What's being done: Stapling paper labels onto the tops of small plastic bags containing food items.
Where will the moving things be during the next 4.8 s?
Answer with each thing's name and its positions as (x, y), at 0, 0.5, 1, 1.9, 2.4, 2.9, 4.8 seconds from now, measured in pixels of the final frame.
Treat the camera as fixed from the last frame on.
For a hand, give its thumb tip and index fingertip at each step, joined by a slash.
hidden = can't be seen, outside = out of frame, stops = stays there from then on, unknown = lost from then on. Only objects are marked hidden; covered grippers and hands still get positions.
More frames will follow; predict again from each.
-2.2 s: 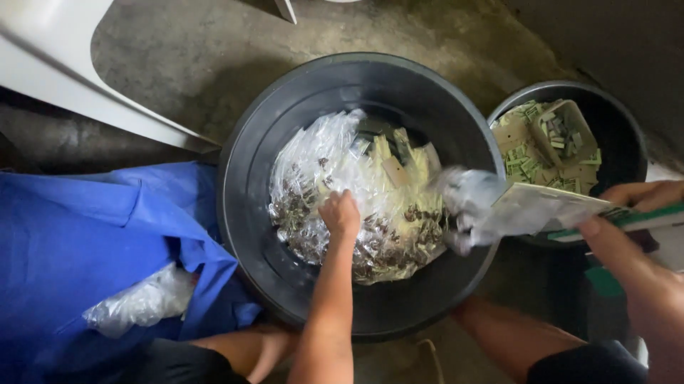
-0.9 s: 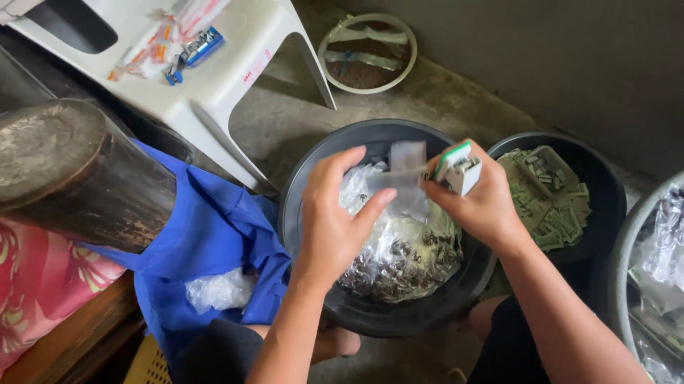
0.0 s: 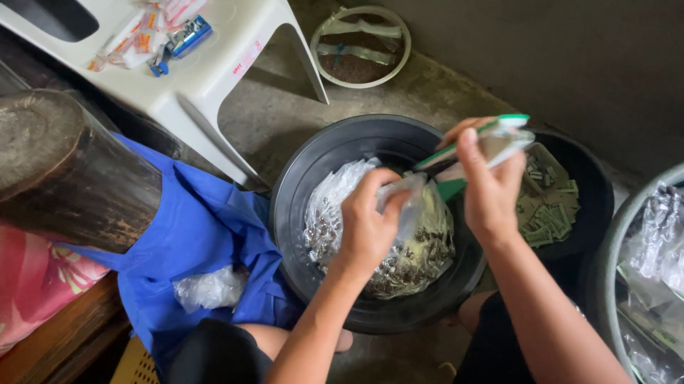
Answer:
green and white stapler: (481, 149) (450, 155) (446, 160) (453, 188) (416, 195) (434, 177) outside
labeled bunch of small plastic bags: (406, 205) (411, 219) (420, 225) (409, 208) (410, 227) (370, 218) hidden
left hand: (413, 191)/(400, 181) (405, 204)/(399, 193) (409, 213)/(401, 206) (390, 201)/(383, 196) (403, 203)/(401, 183) (377, 187)/(376, 165) (371, 296)/(372, 279)
right hand: (456, 133)/(456, 144) (431, 141)/(445, 161) (425, 140)/(440, 165) (425, 203)/(439, 189) (412, 207)/(417, 184) (422, 196)/(431, 178) outside

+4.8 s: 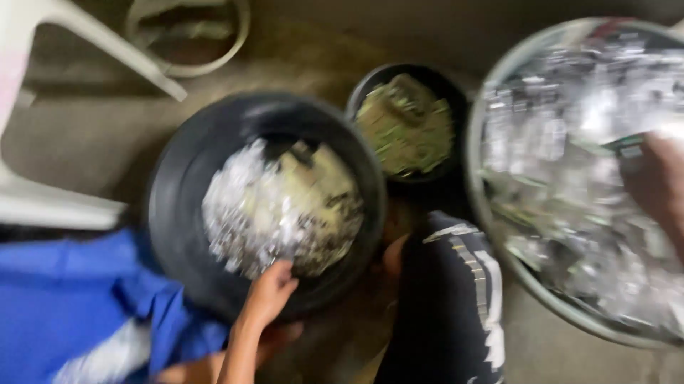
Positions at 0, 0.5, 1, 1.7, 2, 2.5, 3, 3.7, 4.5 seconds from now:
green and white stapler: (631, 149) (374, 156) (400, 138) (369, 121) (367, 117) (306, 142) (282, 144) (310, 105) (291, 126)
labeled bunch of small plastic bags: hidden hidden hidden hidden (273, 224) (227, 169) (204, 186) (246, 204) (279, 195)
green printed paper label: hidden hidden hidden (328, 142) (325, 141) (276, 166) (232, 175) (239, 183) (269, 185)
left hand: (295, 283)/(292, 266) (290, 197)/(291, 188) (305, 179)/(307, 173) (295, 213)/(277, 211) (277, 224)/(280, 229) (227, 168)/(225, 169) (208, 183)/(194, 166) (245, 187)/(221, 171) (287, 184)/(265, 177)
right hand: (625, 163)/(636, 158) (336, 179)/(339, 156) (372, 158)/(381, 142) (348, 142)/(354, 124) (348, 140)/(351, 119) (301, 162)/(305, 139) (253, 174)/(256, 154) (288, 95)/(298, 77) (259, 101)/(285, 122)

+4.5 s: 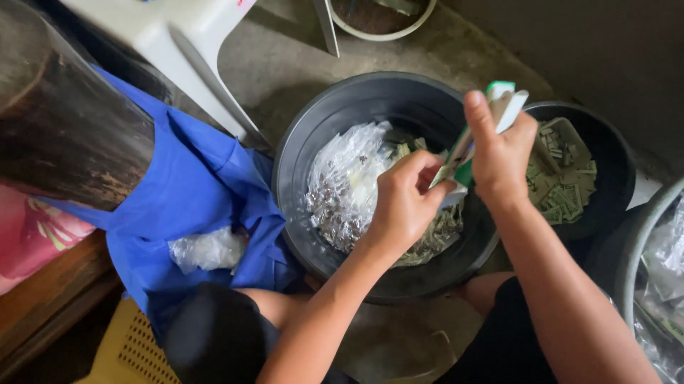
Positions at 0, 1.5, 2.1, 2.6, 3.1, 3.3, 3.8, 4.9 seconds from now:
green and white stapler: (483, 130) (535, 114) (576, 155) (580, 165) (584, 175) (528, 154) (509, 142) (545, 118)
labeled bunch of small plastic bags: (447, 190) (436, 186) (479, 179) (492, 179) (505, 179) (464, 165) (426, 160) (428, 181)
green printed paper label: (441, 176) (436, 172) (495, 164) (508, 167) (520, 170) (467, 151) (440, 142) (438, 149)
left hand: (458, 183)/(443, 168) (436, 181)/(435, 172) (371, 101)/(371, 91) (358, 135)/(360, 135) (358, 125)/(354, 122) (390, 113)/(374, 101) (433, 163)/(401, 143) (417, 164)/(408, 152)
right hand: (469, 94)/(477, 124) (539, 78)/(511, 104) (517, 168)/(532, 152) unknown

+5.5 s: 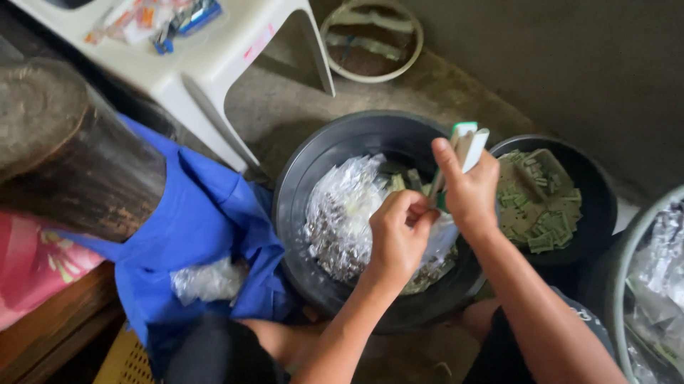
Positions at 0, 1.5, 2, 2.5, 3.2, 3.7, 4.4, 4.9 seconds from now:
green and white stapler: (460, 158) (530, 201) (448, 175) (468, 169) (490, 171) (482, 150) (465, 157) (471, 191)
labeled bunch of small plastic bags: (438, 229) (451, 204) (400, 188) (406, 182) (421, 197) (441, 221) (447, 226) (415, 210)
green printed paper label: hidden (463, 199) hidden hidden (422, 173) hidden hidden (417, 184)
left hand: (438, 209)/(426, 206) (342, 179)/(333, 173) (387, 144)/(377, 118) (420, 202)/(400, 174) (438, 206)/(442, 181) (450, 200)/(441, 187) (443, 208)/(434, 205) (405, 199)/(381, 187)
right hand: (438, 145)/(450, 164) (493, 214)/(502, 197) (429, 185)/(447, 175) (430, 179)/(444, 165) (438, 186)/(456, 175) (469, 133)/(475, 158) (446, 138)/(455, 166) (436, 206)/(448, 196)

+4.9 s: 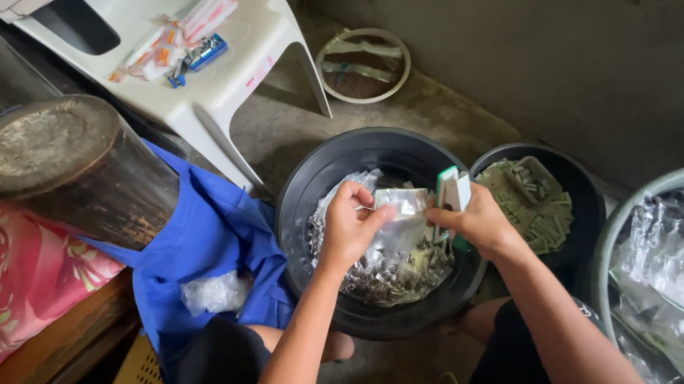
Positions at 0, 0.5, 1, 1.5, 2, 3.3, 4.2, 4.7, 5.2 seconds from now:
green and white stapler: (452, 199) (448, 193) (433, 197) (452, 211) (468, 200) hidden (542, 203) (509, 229) (444, 199)
labeled bunch of small plastic bags: (402, 219) (399, 210) (401, 220) (405, 206) (415, 230) hidden hidden hidden hidden
green printed paper label: (402, 195) (400, 185) (399, 203) (409, 213) (419, 224) hidden hidden hidden hidden
left hand: (391, 209)/(369, 200) (427, 229)/(370, 176) (400, 216)/(390, 188) (423, 230)/(394, 162) (413, 234)/(415, 224) (380, 318)/(383, 305) (389, 327)/(394, 314) (393, 297)/(390, 294) (433, 180)/(440, 183)
right hand: (421, 215)/(432, 205) (420, 210)/(437, 200) (426, 205)/(433, 191) (422, 214)/(431, 216) (448, 222)/(469, 202) outside (536, 221)/(550, 209) (506, 232)/(518, 229) (438, 206)/(451, 202)

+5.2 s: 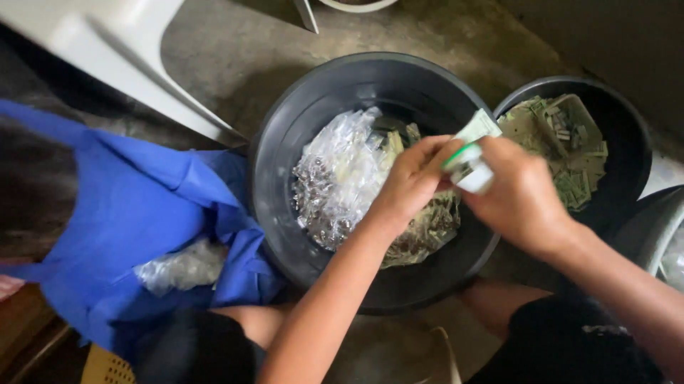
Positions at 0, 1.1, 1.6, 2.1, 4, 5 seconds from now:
green and white stapler: (468, 169) hidden hidden outside (667, 205) (563, 158)
green printed paper label: (478, 129) hidden hidden (534, 150) (560, 178) (484, 162)
small clear plastic food bag: hidden hidden hidden hidden (422, 126) (475, 196)
left hand: (458, 146)/(466, 147) (507, 142)/(497, 130) (521, 165)/(517, 173) (537, 173)/(538, 167) (415, 141)/(417, 137) (471, 182)/(495, 182)

